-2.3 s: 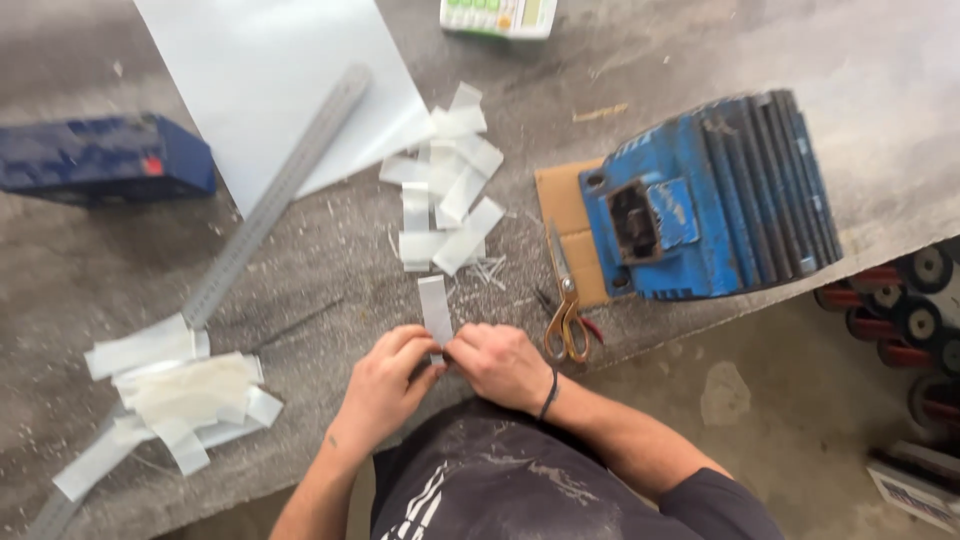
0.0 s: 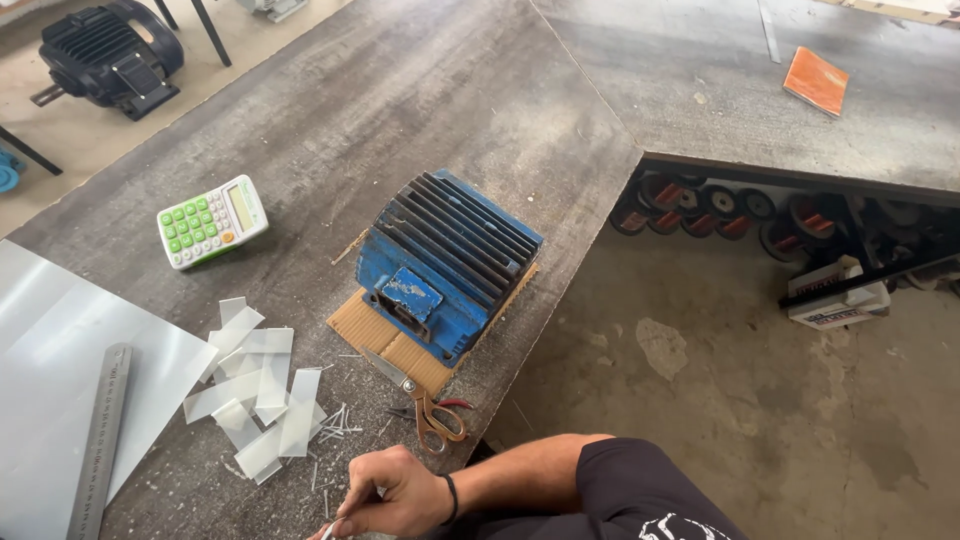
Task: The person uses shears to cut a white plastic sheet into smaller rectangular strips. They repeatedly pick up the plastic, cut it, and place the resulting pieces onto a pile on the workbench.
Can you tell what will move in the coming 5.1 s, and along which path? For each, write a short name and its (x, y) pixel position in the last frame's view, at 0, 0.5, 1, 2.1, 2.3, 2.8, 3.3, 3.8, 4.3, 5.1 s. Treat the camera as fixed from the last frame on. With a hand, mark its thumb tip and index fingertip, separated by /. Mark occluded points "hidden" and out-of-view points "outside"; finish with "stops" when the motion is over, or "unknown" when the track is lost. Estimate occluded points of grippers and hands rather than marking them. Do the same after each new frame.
white plastic strip: (333, 530) outside outside outside outside outside outside outside outside outside
brass-handled shears: (417, 396) (417, 396) (417, 396) (400, 415) (412, 414) (428, 421) (367, 512) outside outside outside
right hand: (342, 532)/(355, 514) (336, 527)/(343, 510) outside/(333, 531) (414, 459)/(406, 430) (443, 446)/(437, 420) (464, 433)/(458, 418) outside outside outside outside

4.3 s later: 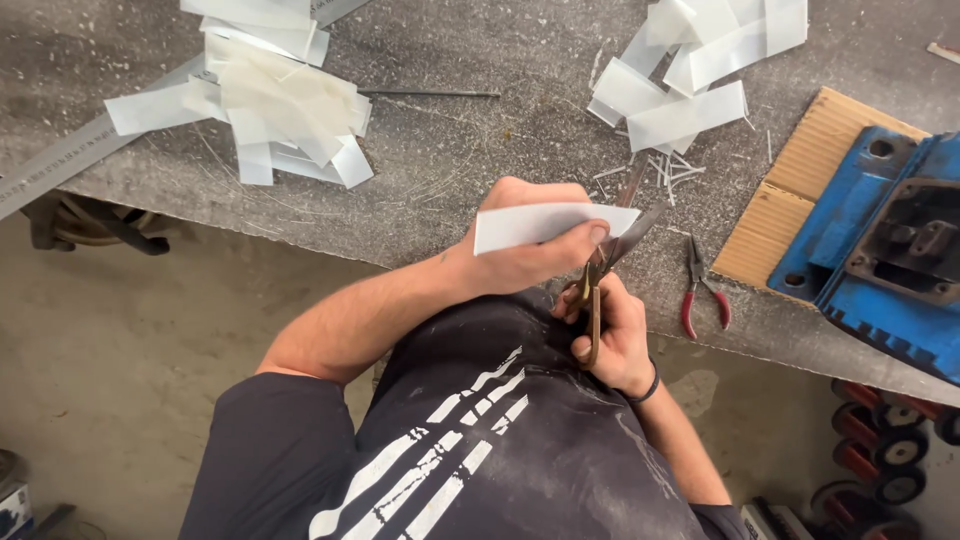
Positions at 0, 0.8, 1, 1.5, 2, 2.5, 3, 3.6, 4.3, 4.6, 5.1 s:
white plastic strip: (554, 225) (539, 236) (538, 226) (550, 217) (550, 217) (552, 220) (550, 221) (547, 220) (547, 219) (544, 215) outside
brass-handled shears: (598, 264) (588, 270) (587, 265) (592, 267) (593, 267) (594, 268) (593, 270) (595, 266) (609, 248) (649, 223) (666, 236)
left hand: (597, 230)/(589, 233) (585, 236)/(575, 237) (581, 231)/(575, 236) (588, 224)/(579, 237) (583, 220)/(575, 236) (584, 221)/(578, 236) (582, 220)/(580, 235) (580, 220)/(580, 234) (585, 221)/(585, 237) (591, 223)/(590, 234) (354, 60)/outside
right hand: (575, 343)/(572, 293) (567, 346)/(571, 297) (569, 347)/(570, 293) (579, 348)/(572, 288) (581, 347)/(571, 288) (578, 345)/(574, 294) (574, 344)/(571, 298) (568, 333)/(573, 300) (580, 298)/(593, 285) (624, 281)/(646, 271) (643, 294)/(662, 286)

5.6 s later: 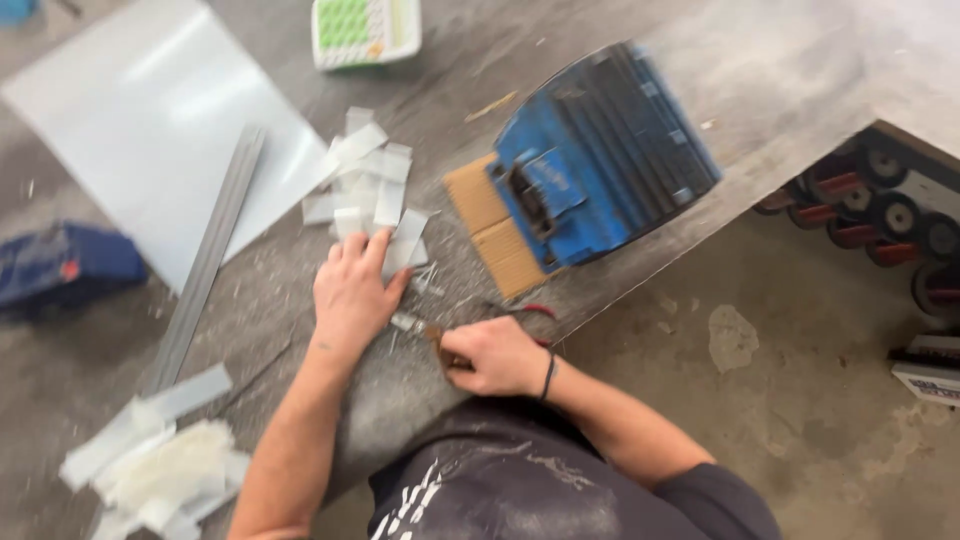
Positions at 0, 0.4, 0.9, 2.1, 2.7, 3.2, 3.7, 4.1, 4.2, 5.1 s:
brass-handled shears: (429, 332) (427, 334) (413, 346) stops
white plastic strip: hidden (385, 254) (386, 264) (418, 306) (392, 352) (375, 356) (368, 351) (375, 353) (375, 352) (349, 370)
left hand: (406, 276)/(384, 233) (380, 274)/(371, 233) (379, 282)/(365, 241) (396, 340)/(390, 337) (347, 382)/(337, 382) (335, 388)/(338, 394) (338, 391)/(328, 387) (334, 385)/(322, 349) (335, 386)/(324, 349) (374, 356)/(379, 350)
right hand: (452, 373)/(455, 362) (442, 366)/(442, 356) (406, 305)/(409, 277) (430, 301)/(428, 288) (438, 319)/(440, 315) (436, 340)/(426, 302) (419, 356)/(419, 326) (422, 350)/(427, 326) (422, 347)/(428, 324) (412, 333)/(401, 333)

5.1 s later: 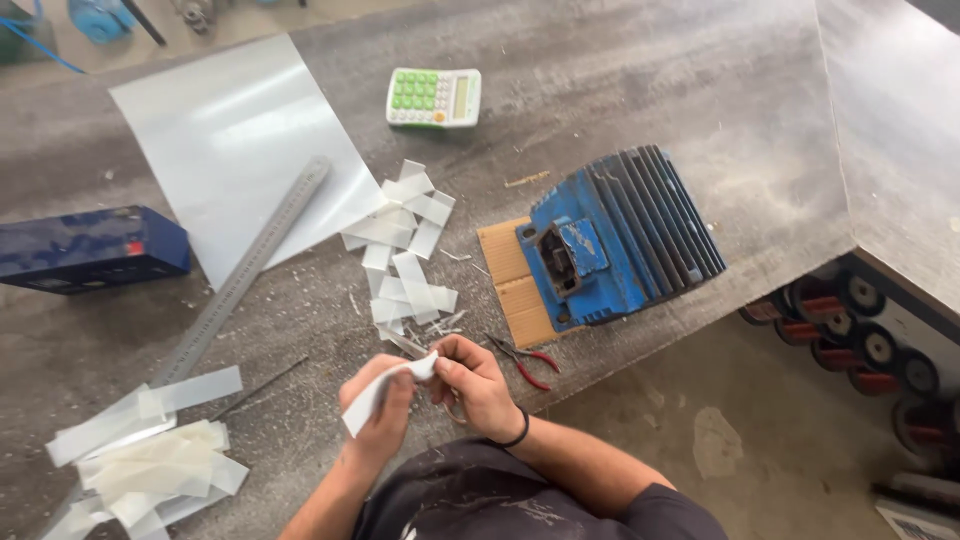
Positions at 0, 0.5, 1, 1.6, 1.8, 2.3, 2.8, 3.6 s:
white plastic strip: (384, 387) (398, 407) (411, 411) (386, 399) (386, 404) (380, 397) (383, 405) (400, 403)
left hand: (409, 375)/(413, 373) (437, 383)/(432, 390) (446, 391)/(435, 392) (421, 380)/(434, 391) (420, 384)/(430, 393) (416, 387)/(425, 389) (423, 407)/(429, 401) (438, 411)/(440, 393)
right hand: (444, 362)/(434, 362) (442, 361)/(435, 373) (444, 347)/(441, 364) (434, 378)/(431, 360) (429, 387)/(422, 358) (424, 400)/(424, 372) (430, 407)/(426, 381) (440, 390)/(436, 371)

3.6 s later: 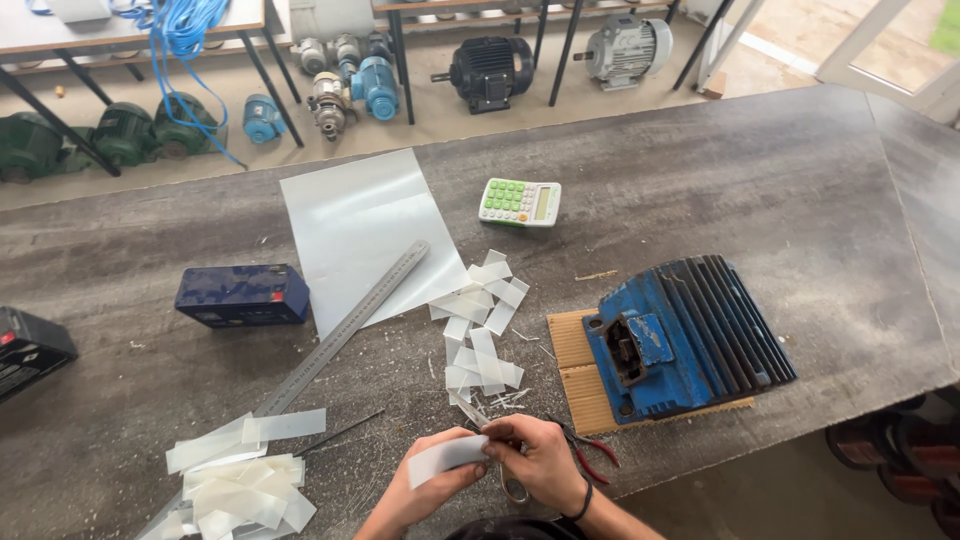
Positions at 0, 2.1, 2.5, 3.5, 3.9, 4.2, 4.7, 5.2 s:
brass-handled shears: (492, 434) (492, 434) (492, 434) (492, 434) (492, 434) (492, 434) (504, 439) (531, 466)
white plastic strip: (449, 456) hidden hidden (449, 458) (436, 477) (431, 473) (427, 473) (431, 483)
right hand: (486, 450)/(485, 431) (506, 467)/(500, 457) (560, 509)/(564, 487) (625, 478)/(622, 464) (604, 488)/(613, 451) (584, 464)/(594, 435) (529, 491)/(531, 467) (564, 502)/(573, 481)

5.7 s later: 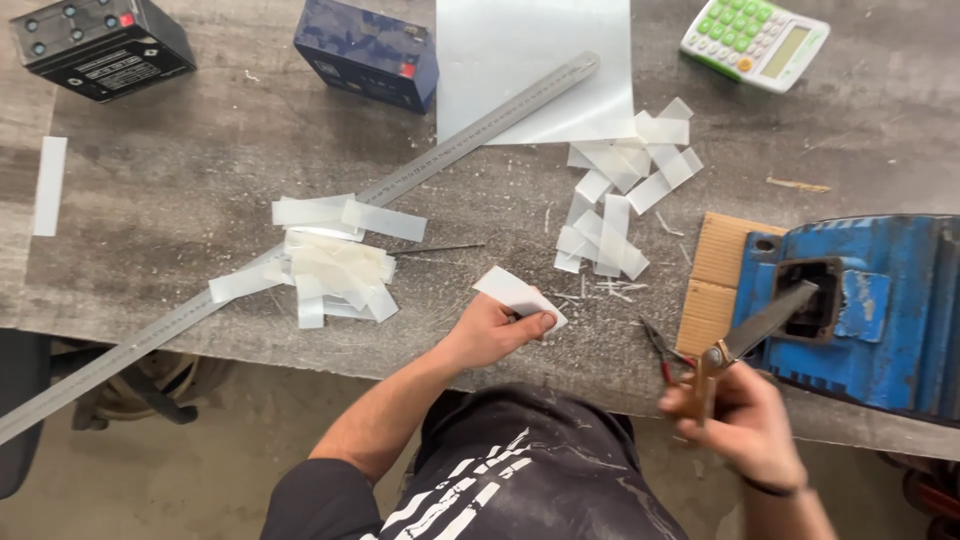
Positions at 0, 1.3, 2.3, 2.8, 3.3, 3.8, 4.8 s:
brass-handled shears: (717, 357) (564, 315) (568, 328) (568, 329) (565, 330) stops
white plastic strip: (521, 295) (488, 271) (524, 284) (524, 284) (525, 289) (524, 288) (518, 285)
left hand: (548, 321)/(553, 321) (538, 267)/(536, 268) (563, 274)/(563, 283) (562, 276)/(565, 288) (563, 276)/(554, 289) (560, 276)/(558, 284) (555, 275)/(559, 283)
right hand: (686, 423)/(694, 383) (545, 378)/(557, 342) (580, 392)/(557, 358) (584, 390)/(558, 357) (580, 390)/(555, 357) (575, 387)/(552, 359) (571, 386)/(547, 355)

